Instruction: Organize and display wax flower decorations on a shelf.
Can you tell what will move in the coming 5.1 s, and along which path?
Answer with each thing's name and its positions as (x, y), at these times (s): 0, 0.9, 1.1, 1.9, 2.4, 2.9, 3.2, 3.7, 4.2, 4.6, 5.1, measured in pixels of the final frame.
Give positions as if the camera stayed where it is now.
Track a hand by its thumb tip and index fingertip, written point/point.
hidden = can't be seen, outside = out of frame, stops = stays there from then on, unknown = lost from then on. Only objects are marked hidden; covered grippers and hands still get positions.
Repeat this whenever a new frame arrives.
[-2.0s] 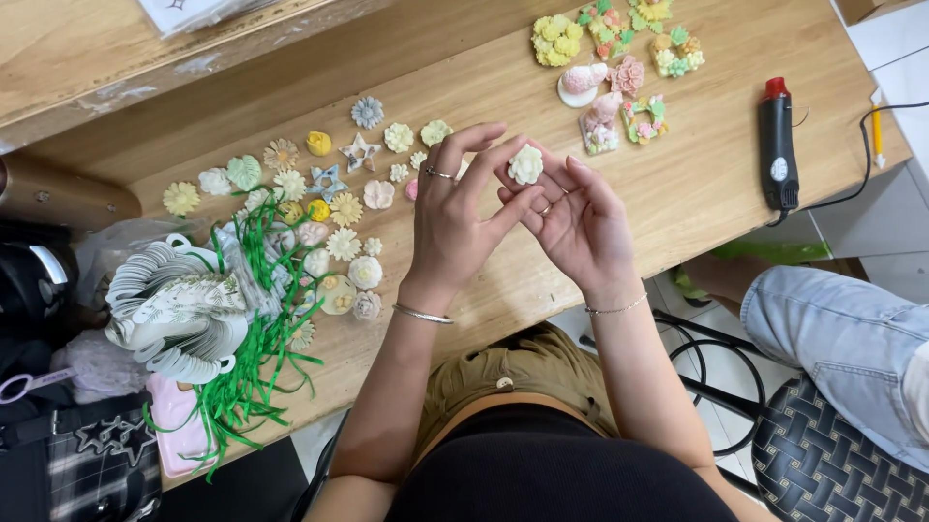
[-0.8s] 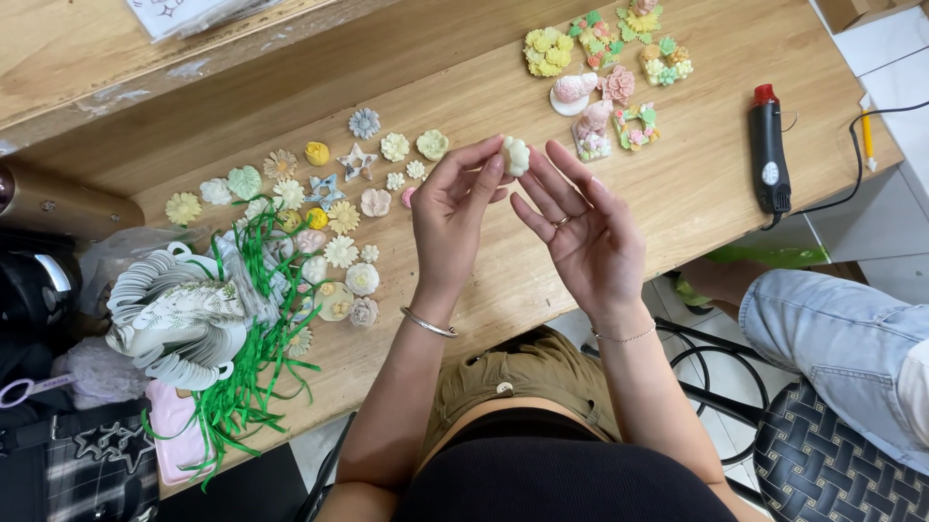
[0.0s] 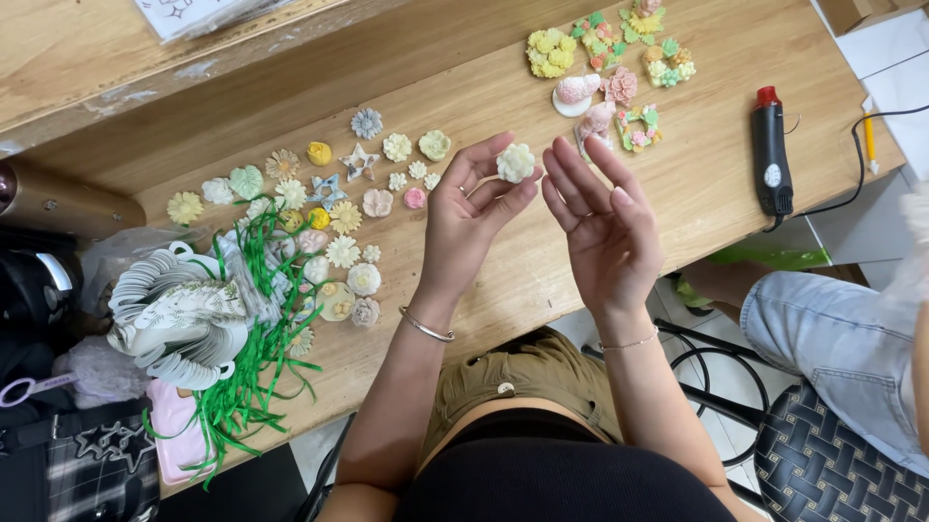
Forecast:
small cream-white wax flower: (515, 162) (519, 164) (516, 156) (535, 162) (544, 174) (533, 182) (529, 184) (513, 186) (434, 288) outside outside
left hand: (527, 183)/(514, 138) (529, 184)/(510, 145) (522, 179)/(516, 143) (538, 191)/(528, 140) (564, 191)/(524, 123) (555, 195)/(524, 145) (547, 202)/(521, 157) (537, 210)/(499, 175) (463, 406)/(420, 398) outside outside
right hand: (622, 189)/(591, 136) (604, 194)/(558, 152) (605, 194)/(557, 151) (606, 192)/(561, 148) (595, 189)/(538, 165) (591, 183)/(520, 173) (590, 183)/(528, 166) (563, 173)/(509, 164) (490, 259)/(423, 263) outside outside

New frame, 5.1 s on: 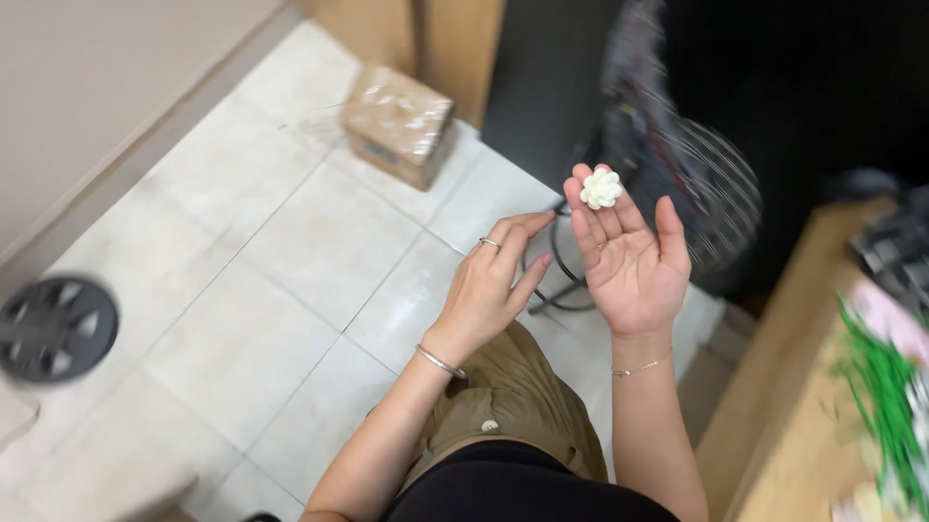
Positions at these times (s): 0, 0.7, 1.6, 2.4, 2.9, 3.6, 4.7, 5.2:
small cream-white wax flower: (601, 188) (225, 132) outside outside outside hidden hidden hidden
left hand: (547, 261)/(549, 218) (287, 219)/(231, 197) outside outside outside unknown
right hand: (668, 201)/(604, 171) (264, 83)/(200, 115) outside outside outside unknown

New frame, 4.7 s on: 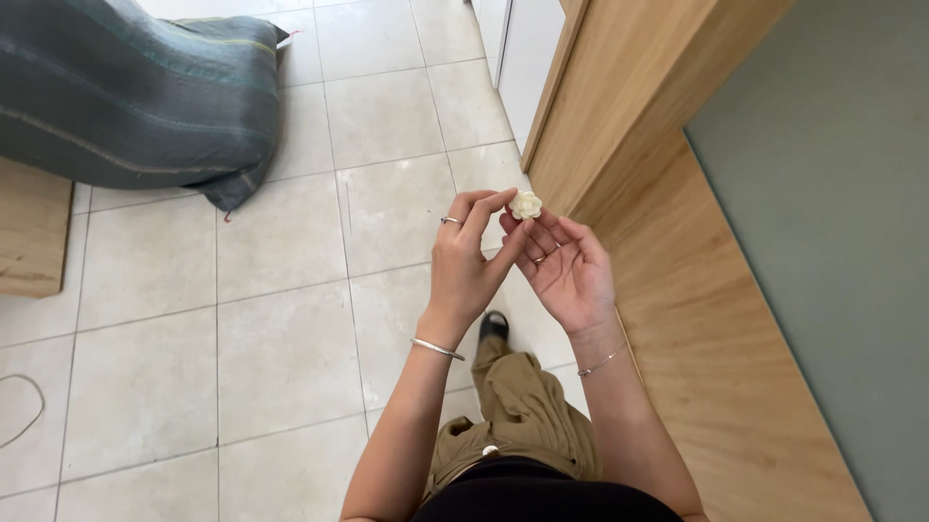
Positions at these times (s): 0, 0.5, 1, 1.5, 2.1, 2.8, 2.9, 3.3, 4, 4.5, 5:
small cream-white wax flower: (525, 206) outside outside outside outside outside outside outside outside hidden hidden
left hand: (526, 226)/(512, 194) outside outside outside outside outside outside outside outside outside (484, 54)/(506, 82)
right hand: (567, 219)/(531, 205) outside outside outside outside outside outside outside outside outside (401, 53)/(433, 82)

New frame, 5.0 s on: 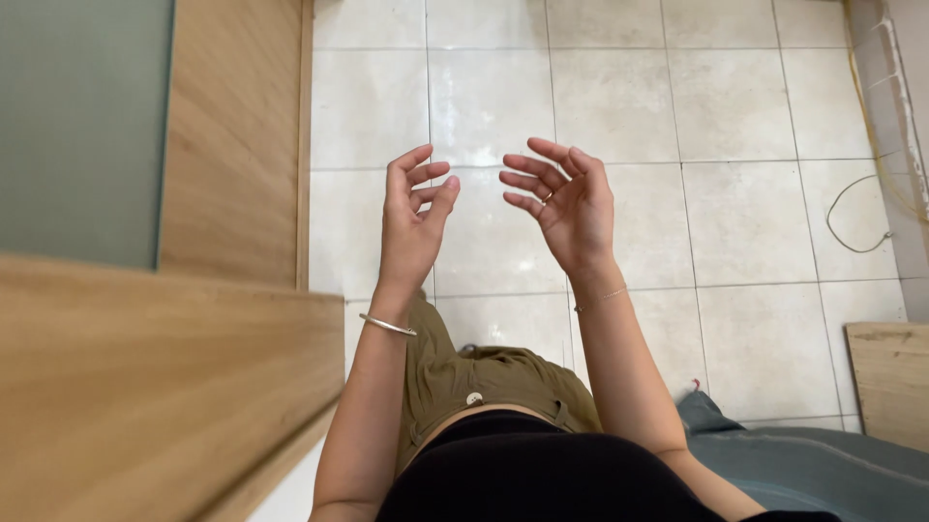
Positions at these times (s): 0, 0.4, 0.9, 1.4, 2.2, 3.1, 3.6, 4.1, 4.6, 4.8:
left hand: (456, 183)/(433, 151) outside outside outside outside outside outside outside outside outside
right hand: (577, 151)/(532, 140) outside outside outside outside outside outside outside outside outside

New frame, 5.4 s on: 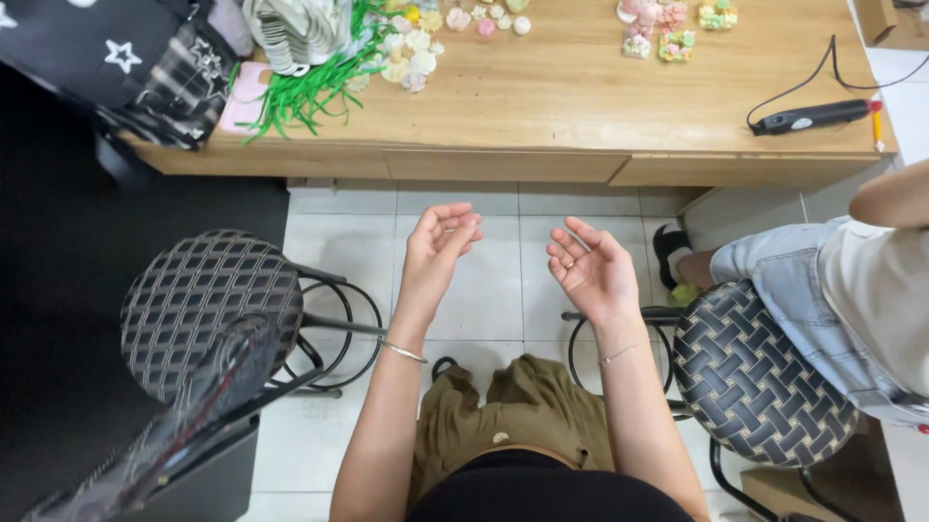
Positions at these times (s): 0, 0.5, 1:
thin pale stick: (456, 228) (480, 90) (495, 60)
thin pale stick: (578, 241) (596, 133) (625, 58)
left hand: (470, 223)/(469, 209) (498, 89)/(489, 79) (523, 81)/(509, 68)
right hand: (589, 231)/(569, 220) (601, 118)/(586, 112) (633, 50)/(619, 48)

